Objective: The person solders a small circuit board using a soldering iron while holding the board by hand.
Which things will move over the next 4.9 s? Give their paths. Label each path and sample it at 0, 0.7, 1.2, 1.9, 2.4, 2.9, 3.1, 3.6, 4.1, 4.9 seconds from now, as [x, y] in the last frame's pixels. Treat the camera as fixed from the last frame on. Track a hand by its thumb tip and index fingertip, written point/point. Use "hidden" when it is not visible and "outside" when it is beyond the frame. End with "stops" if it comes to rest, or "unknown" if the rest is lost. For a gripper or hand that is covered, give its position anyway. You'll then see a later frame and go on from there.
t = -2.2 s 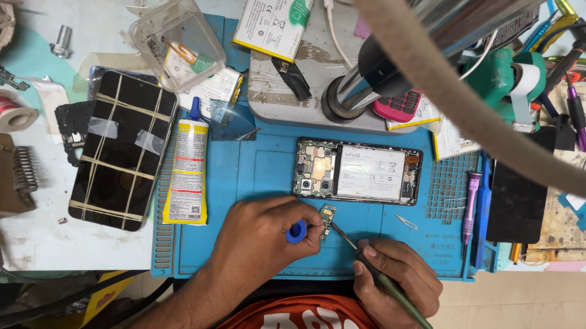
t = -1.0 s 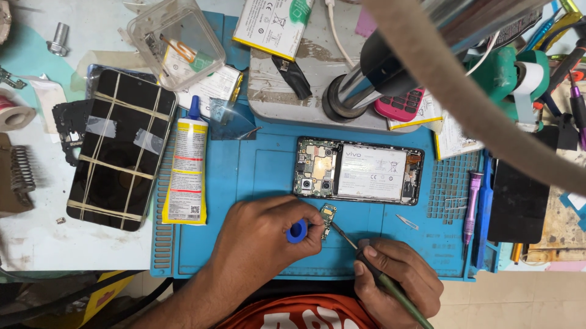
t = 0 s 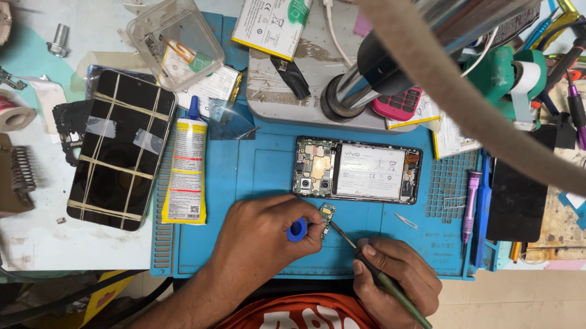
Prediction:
left hand: [318, 232]/[312, 224] [317, 231]/[312, 224] [316, 230]/[311, 224] [318, 229]/[312, 224] [319, 227]/[315, 222] [313, 230]/[311, 221] [315, 231]/[312, 222] [318, 235]/[321, 221] [321, 233]/[322, 222] [322, 232]/[326, 223]

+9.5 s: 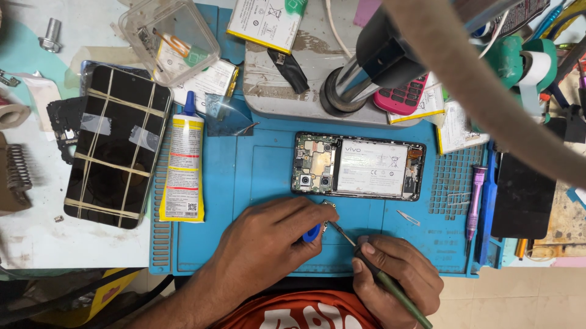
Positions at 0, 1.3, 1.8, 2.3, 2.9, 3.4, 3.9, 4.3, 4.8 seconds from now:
small blue spool: [310, 231] [300, 226] [303, 223] hidden hidden hidden hidden [305, 217] [294, 216]
left hand: [322, 235]/[331, 214] [318, 227]/[327, 206] [316, 228]/[326, 205] [314, 241]/[326, 201] [318, 239]/[331, 191] [316, 241]/[331, 191] [318, 241]/[330, 189] [317, 241]/[329, 187] [322, 243]/[320, 200]

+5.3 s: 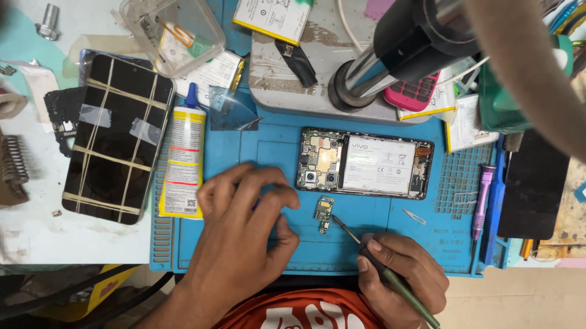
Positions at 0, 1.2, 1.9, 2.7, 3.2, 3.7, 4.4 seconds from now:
left hand: [285, 225]/[292, 203] [321, 243]/[313, 207] stops

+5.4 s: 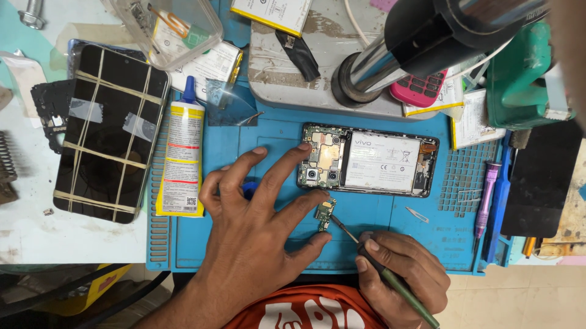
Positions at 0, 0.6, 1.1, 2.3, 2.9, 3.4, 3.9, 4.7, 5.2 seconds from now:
green-handled soldering iron: [384, 271] [383, 271] [384, 272] [382, 275] [398, 271] [388, 273] [393, 280] [462, 281] [401, 278]
left hand: [327, 240]/[318, 205] [326, 240]/[318, 204] [327, 240]/[319, 204] [326, 243]/[318, 205] [326, 242]/[316, 205] [317, 240]/[321, 206] [320, 238]/[310, 218] [323, 238]/[310, 222] [323, 235]/[313, 216]
right hand: [360, 248]/[374, 240] [359, 249]/[374, 241] [359, 249]/[374, 242] [355, 252]/[372, 245] [375, 250]/[392, 246] [366, 251]/[381, 248] [374, 256]/[385, 252] [434, 251]/[444, 253] [375, 259]/[391, 251]

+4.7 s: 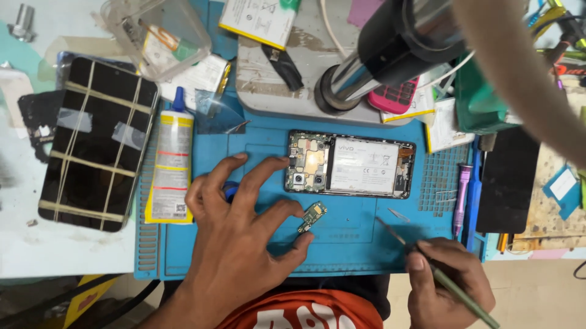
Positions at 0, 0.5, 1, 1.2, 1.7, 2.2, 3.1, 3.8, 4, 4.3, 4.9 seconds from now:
green-handled soldering iron: [438, 274] [381, 273] [367, 273] stops
right hand: [412, 247]/[421, 249] [357, 257]/[371, 249] [345, 258]/[362, 253] [339, 259]/[358, 255] [336, 260]/[356, 256] [336, 260]/[356, 255] [338, 261]/[357, 256] [341, 259]/[359, 256] stops

